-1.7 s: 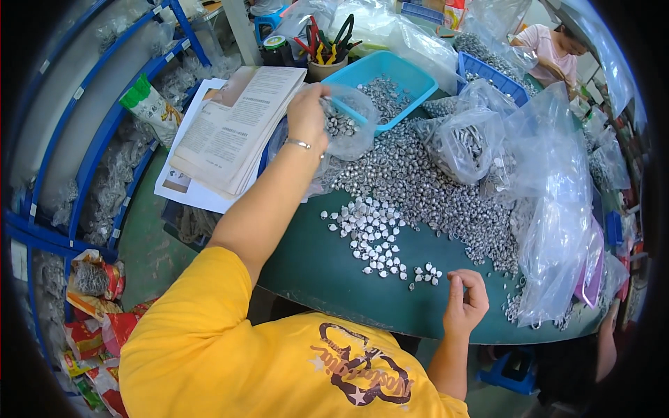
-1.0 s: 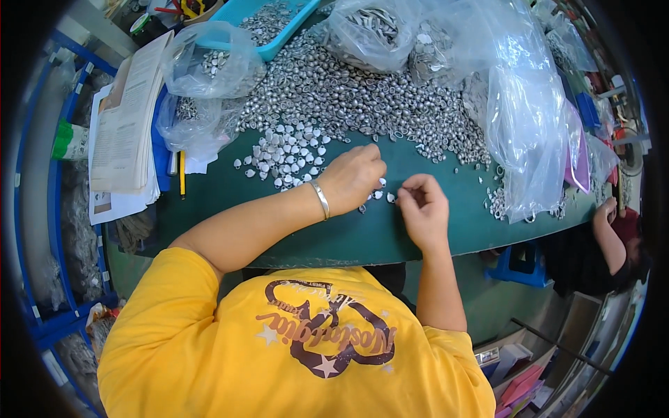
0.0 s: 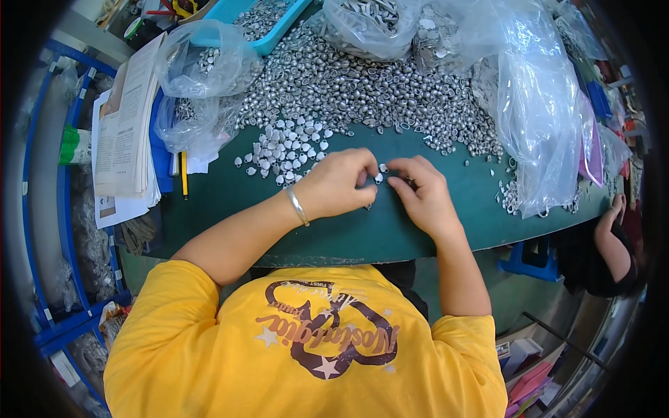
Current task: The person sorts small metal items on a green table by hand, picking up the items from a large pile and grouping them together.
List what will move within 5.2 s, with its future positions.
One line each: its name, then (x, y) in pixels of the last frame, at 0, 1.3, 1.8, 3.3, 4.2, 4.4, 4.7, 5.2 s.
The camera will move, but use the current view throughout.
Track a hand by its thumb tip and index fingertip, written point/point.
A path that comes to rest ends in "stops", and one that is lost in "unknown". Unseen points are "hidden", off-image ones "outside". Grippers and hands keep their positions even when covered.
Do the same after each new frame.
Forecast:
handful of silver heart charms: (410, 183) hidden hidden (377, 161) (367, 143) (364, 138) (369, 141) hidden
left hand: (372, 190)/(370, 178) (338, 185)/(335, 182) (348, 193)/(347, 184) (327, 170)/(320, 163) (322, 160)/(321, 149) (304, 134)/(309, 137) (315, 133)/(311, 131) (318, 136)/(314, 135)
right hand: (395, 178)/(394, 168) (364, 182)/(361, 172) (364, 170)/(367, 168) (351, 149)/(352, 151) (348, 141)/(347, 142) (345, 134)/(345, 131) (353, 125)/(347, 128) (335, 125)/(333, 120)

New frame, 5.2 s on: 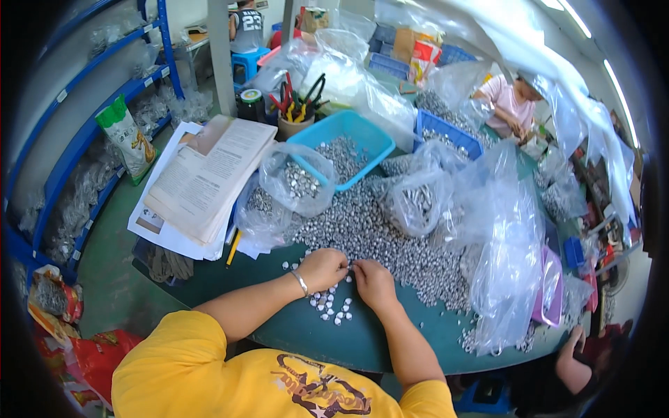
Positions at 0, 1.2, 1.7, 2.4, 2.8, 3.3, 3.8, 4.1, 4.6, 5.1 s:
handful of silver heart charms: hidden hidden hidden (316, 295) (320, 299) (302, 182) hidden hidden hidden hidden
left hand: (345, 270)/(341, 268) (334, 275)/(330, 271) (325, 275)/(325, 271) (326, 275)/(334, 286) (322, 274)/(329, 280) (307, 165)/(306, 163) (326, 247)/(326, 246) (319, 240)/(319, 234) (306, 254)/(306, 247) (315, 262)/(310, 255)
right hand: (359, 266)/(359, 263) (350, 273)/(351, 269) (354, 277)/(353, 271) (348, 289)/(355, 284) (329, 293)/(332, 287) (349, 267)/(350, 262) (354, 252)/(350, 253) (338, 258)/(338, 253) (332, 258)/(332, 253) (329, 258)/(329, 254)

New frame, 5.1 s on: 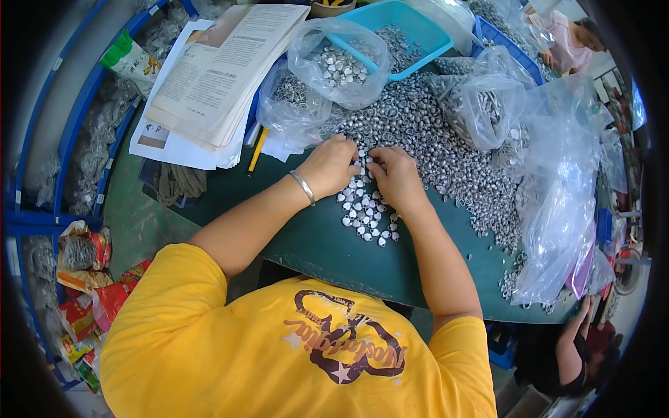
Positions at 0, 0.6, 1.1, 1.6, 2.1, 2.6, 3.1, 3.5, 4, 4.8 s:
handful of silver heart charms: hidden (335, 154) (343, 164) (352, 174) (361, 185) (352, 181) (343, 178) (336, 175) (321, 180) (341, 72)
handful of silver heart charms: hidden hidden (408, 169) (416, 179) (416, 198) (417, 214) (422, 235) (408, 217) (405, 199) (371, 86)
left hand: (356, 166)/(351, 158) (350, 161)/(347, 153) (354, 166)/(352, 161) (358, 182)/(353, 181) (363, 161)/(381, 170) (362, 167)/(371, 168) (362, 205)/(361, 197) (358, 187)/(356, 181) (341, 170)/(344, 169) (342, 56)/(345, 58)
right hand: (373, 163)/(374, 157) (360, 155)/(364, 151) (393, 170)/(389, 162) (403, 178)/(401, 172) (405, 197)/(403, 195) (407, 211)/(408, 210) (406, 221)/(402, 219) (395, 214)/(397, 212) (389, 200)/(387, 193) (355, 63)/(355, 62)

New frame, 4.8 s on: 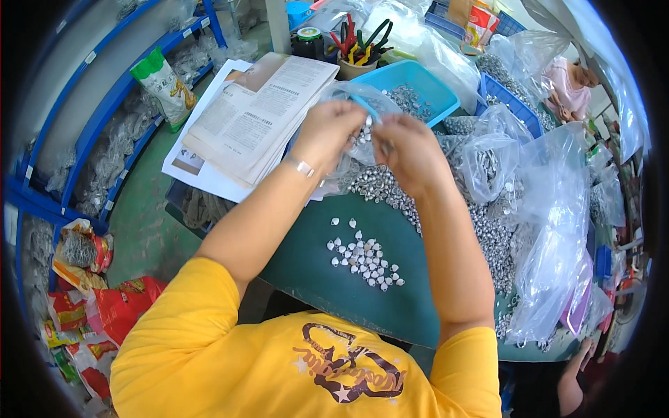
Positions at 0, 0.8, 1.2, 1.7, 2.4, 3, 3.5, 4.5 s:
handful of silver heart charms: hidden hidden hidden (346, 239) (360, 239) (368, 250) (370, 251) (383, 274)
left hand: (362, 117)/(364, 119) (339, 234)/(339, 229) (351, 237)/(351, 228) (347, 243)/(346, 233) (360, 238)/(359, 229) (367, 253)/(365, 246) (369, 250)/(370, 244) (380, 275)/(383, 270)
right hand: (373, 125)/(373, 124) (390, 230)/(386, 220) (381, 246)/(380, 241) (387, 240)/(384, 242) (387, 252)/(388, 244) (397, 263)/(400, 259) (405, 274)/(408, 270) (415, 286)/(409, 284)

